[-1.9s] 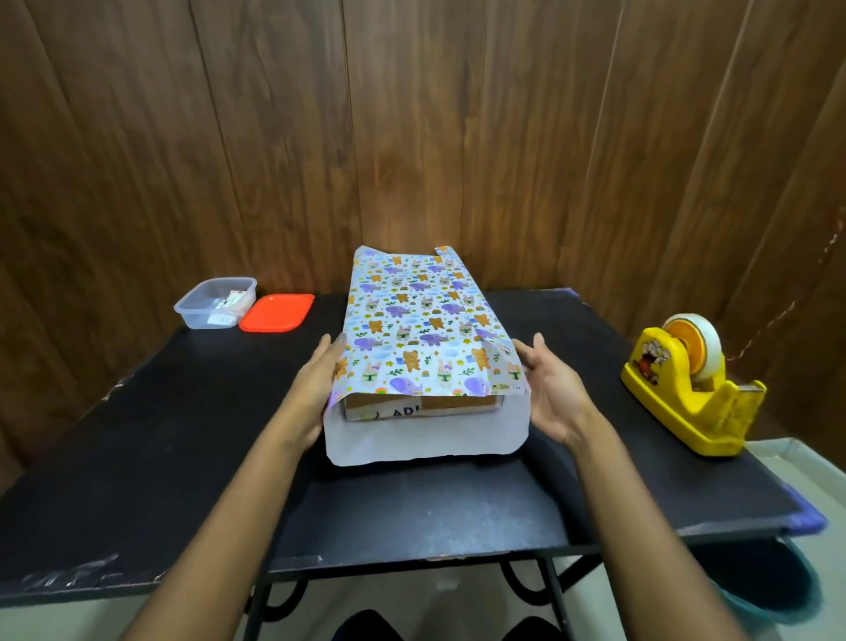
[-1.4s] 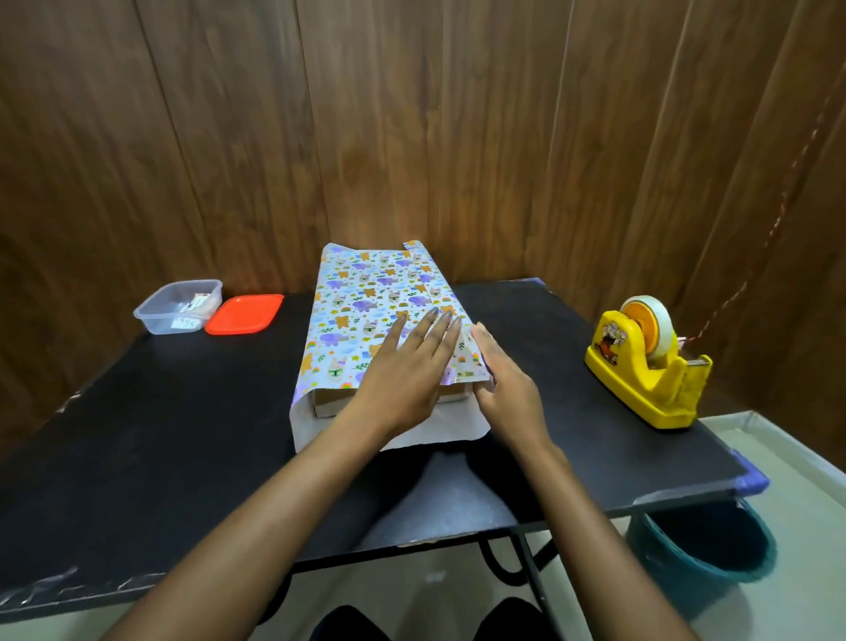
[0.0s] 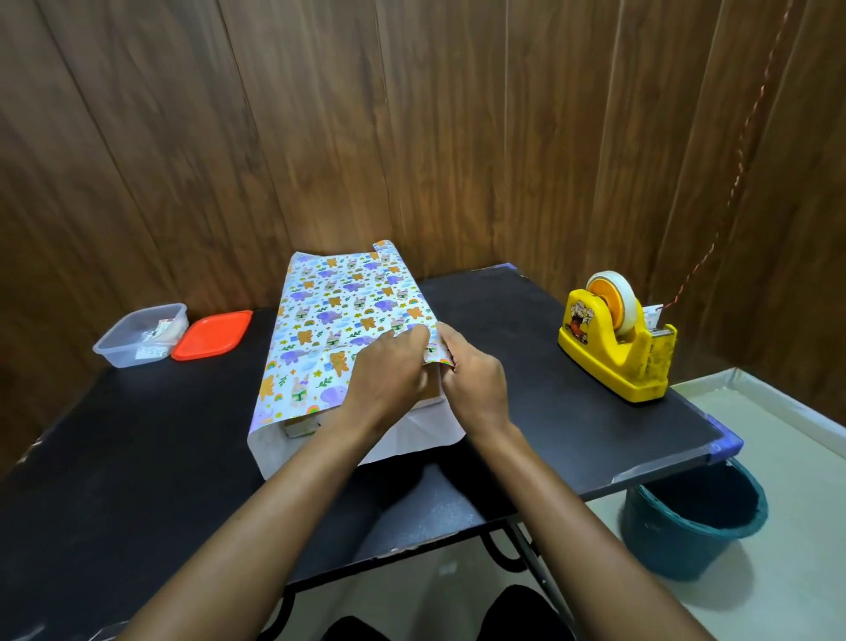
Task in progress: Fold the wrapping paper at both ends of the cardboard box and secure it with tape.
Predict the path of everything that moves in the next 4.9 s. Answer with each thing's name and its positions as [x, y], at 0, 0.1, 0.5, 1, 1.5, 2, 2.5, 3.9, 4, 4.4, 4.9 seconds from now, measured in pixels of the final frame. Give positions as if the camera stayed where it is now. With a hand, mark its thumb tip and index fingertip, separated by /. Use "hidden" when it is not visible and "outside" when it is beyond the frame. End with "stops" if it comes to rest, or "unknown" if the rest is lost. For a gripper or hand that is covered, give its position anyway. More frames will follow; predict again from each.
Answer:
cardboard box in patterned wrapping paper: [349, 337] [347, 338] [349, 326] [347, 326] [348, 326] [352, 331] [349, 337] [349, 322] [347, 323] stops
left hand: [426, 345]/[418, 341] [429, 345]/[417, 343] [425, 317]/[439, 315] [432, 319]/[426, 326] [429, 332]/[444, 327] [441, 385]/[443, 342] [420, 375]/[432, 339] [414, 373]/[419, 339] [415, 365]/[419, 336] [396, 338]/[409, 327] [394, 338]/[409, 329]
right hand: [449, 354]/[437, 323] [448, 353]/[437, 324] [454, 367]/[441, 335] [451, 370]/[439, 350] [451, 378]/[453, 338] [452, 384]/[454, 348] [454, 389]/[449, 354] [390, 402]/[393, 371] [382, 398]/[388, 376] [437, 405]/[418, 388] [405, 390]/[398, 400]

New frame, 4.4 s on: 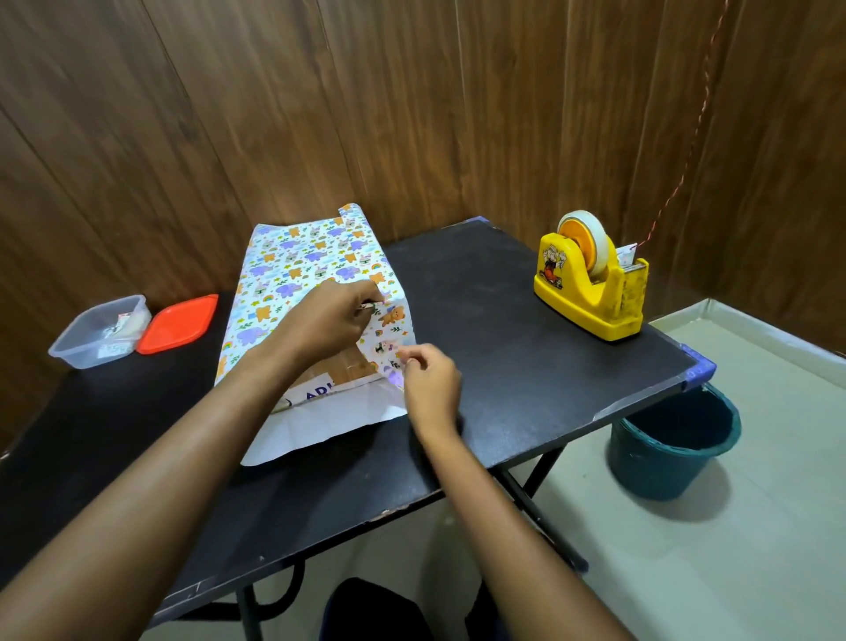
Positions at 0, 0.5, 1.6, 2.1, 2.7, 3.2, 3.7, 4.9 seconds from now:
cardboard box in patterned wrapping paper: [307, 291] [306, 291] [296, 313] [298, 312] [296, 312] [298, 313] [299, 312] [290, 311]
left hand: [365, 303]/[378, 291] [363, 304]/[378, 293] [337, 358]/[350, 340] [358, 367]/[329, 336] [345, 357]/[310, 340] [341, 340]/[313, 345] [338, 342]/[313, 339] [339, 347]/[305, 341]
right hand: [416, 367]/[395, 352] [383, 356]/[377, 367] [366, 342]/[373, 312] [362, 343]/[373, 308] [360, 340]/[378, 308] [359, 367]/[400, 328] [360, 392]/[377, 335] [621, 253]/[626, 251]

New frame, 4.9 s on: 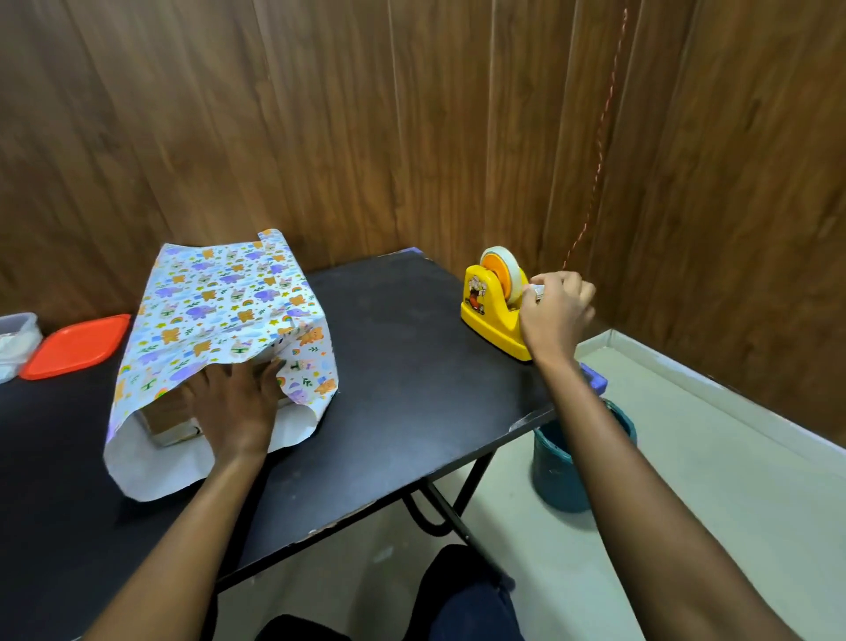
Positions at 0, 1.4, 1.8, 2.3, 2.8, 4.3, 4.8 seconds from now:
yellow tape dispenser: [501, 307] [401, 317] stops
right hand: [531, 284]/[536, 283] [397, 288]/[416, 307] [411, 297]/[424, 292] [430, 320]/[426, 324] [424, 310]/[425, 328] [292, 379]/[281, 382] [288, 369]/[295, 364]

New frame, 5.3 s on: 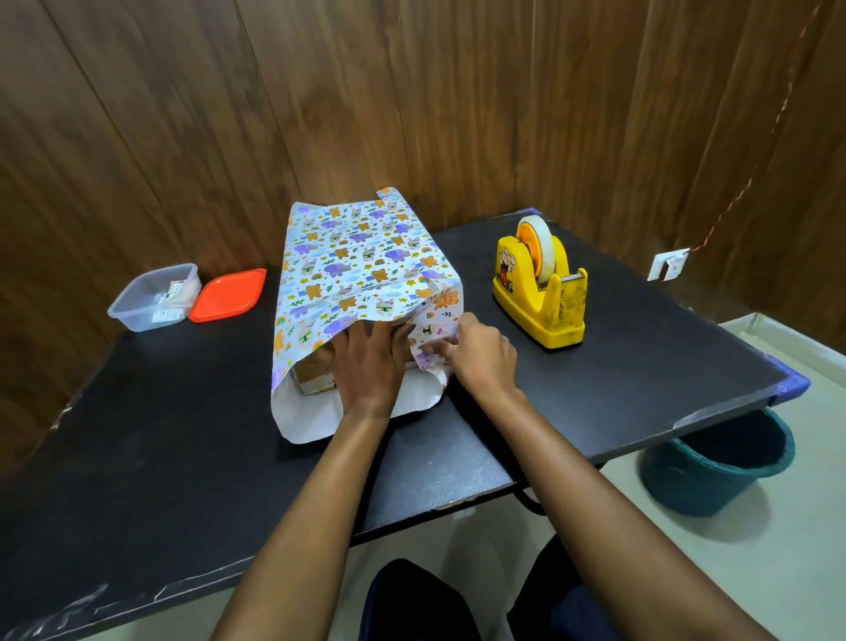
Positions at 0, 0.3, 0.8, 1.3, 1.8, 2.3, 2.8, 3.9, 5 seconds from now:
left hand: [392, 332]/[373, 327] [394, 324]/[375, 327] [401, 373]/[377, 343] [405, 356]/[365, 321] [394, 341]/[364, 326] [410, 334]/[374, 331] [405, 318]/[370, 312] [400, 316]/[381, 310] [388, 341]/[377, 317]
right hand: [426, 340]/[461, 333] [447, 345]/[457, 348] [503, 279]/[499, 291] [547, 264]/[566, 270] [560, 263]/[576, 261] [566, 277]/[568, 294] [576, 301]/[571, 313] [414, 324]/[416, 320] [435, 329]/[445, 323]

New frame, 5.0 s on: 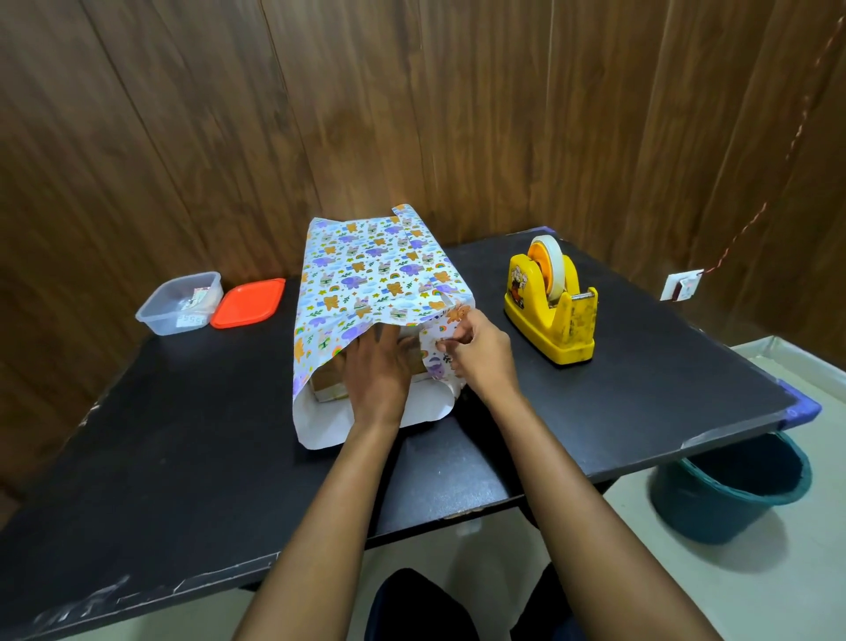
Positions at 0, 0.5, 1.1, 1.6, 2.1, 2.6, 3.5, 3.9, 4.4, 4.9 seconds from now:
cardboard box in patterned wrapping paper: [377, 300] [376, 311] [374, 305] [388, 305] [401, 308] [412, 308] stops
left hand: [402, 352]/[392, 329] [324, 431]/[347, 415] [266, 377]/[307, 321] [309, 366]/[335, 318] [323, 369]/[346, 317] [359, 363]/[359, 316] [340, 358]/[344, 330] [338, 359]/[345, 328] [338, 360]/[344, 326] [348, 352]/[347, 329]
right hand: [447, 342]/[457, 337] [390, 387]/[375, 376] [325, 379]/[326, 405] [334, 428]/[354, 434] [380, 418]/[383, 422] [399, 383]/[390, 379] [384, 404]/[382, 412] [408, 385]/[403, 403] [386, 379]/[390, 397] [389, 380]/[397, 400]

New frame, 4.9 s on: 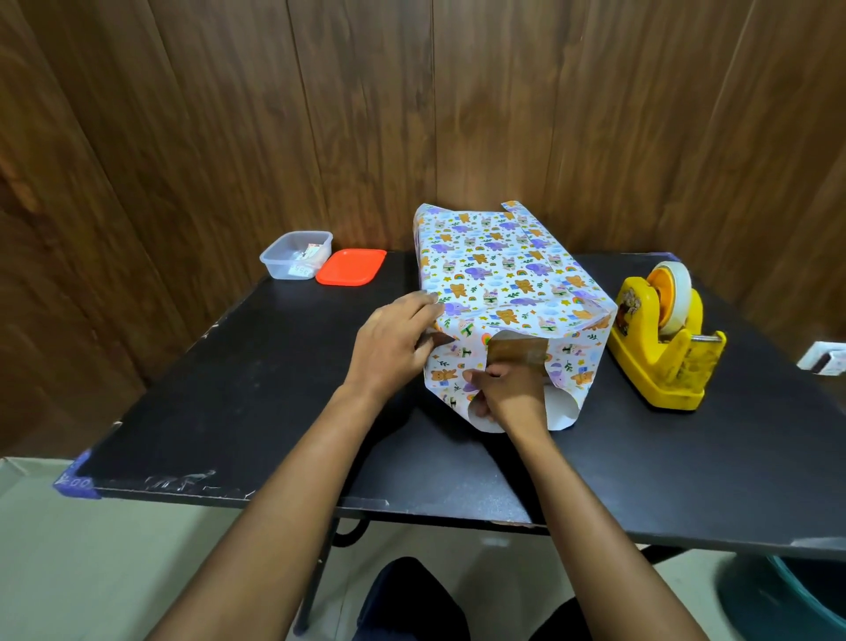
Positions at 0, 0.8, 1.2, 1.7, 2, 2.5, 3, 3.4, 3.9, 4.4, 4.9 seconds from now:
left hand: [435, 333]/[438, 312] [428, 347]/[430, 327] [427, 347]/[434, 317] [430, 344]/[435, 312] [425, 346]/[432, 305] [430, 343]/[431, 304] [477, 353]/[435, 309] stops
right hand: [466, 371]/[469, 393] [485, 352]/[506, 369] [471, 351]/[502, 380] [492, 360]/[499, 378] [484, 364]/[486, 380] [472, 367]/[478, 386] [497, 359]/[503, 376] [703, 307]/[711, 318] [684, 319]/[703, 315] [694, 328]/[703, 355] [705, 331]/[691, 352]

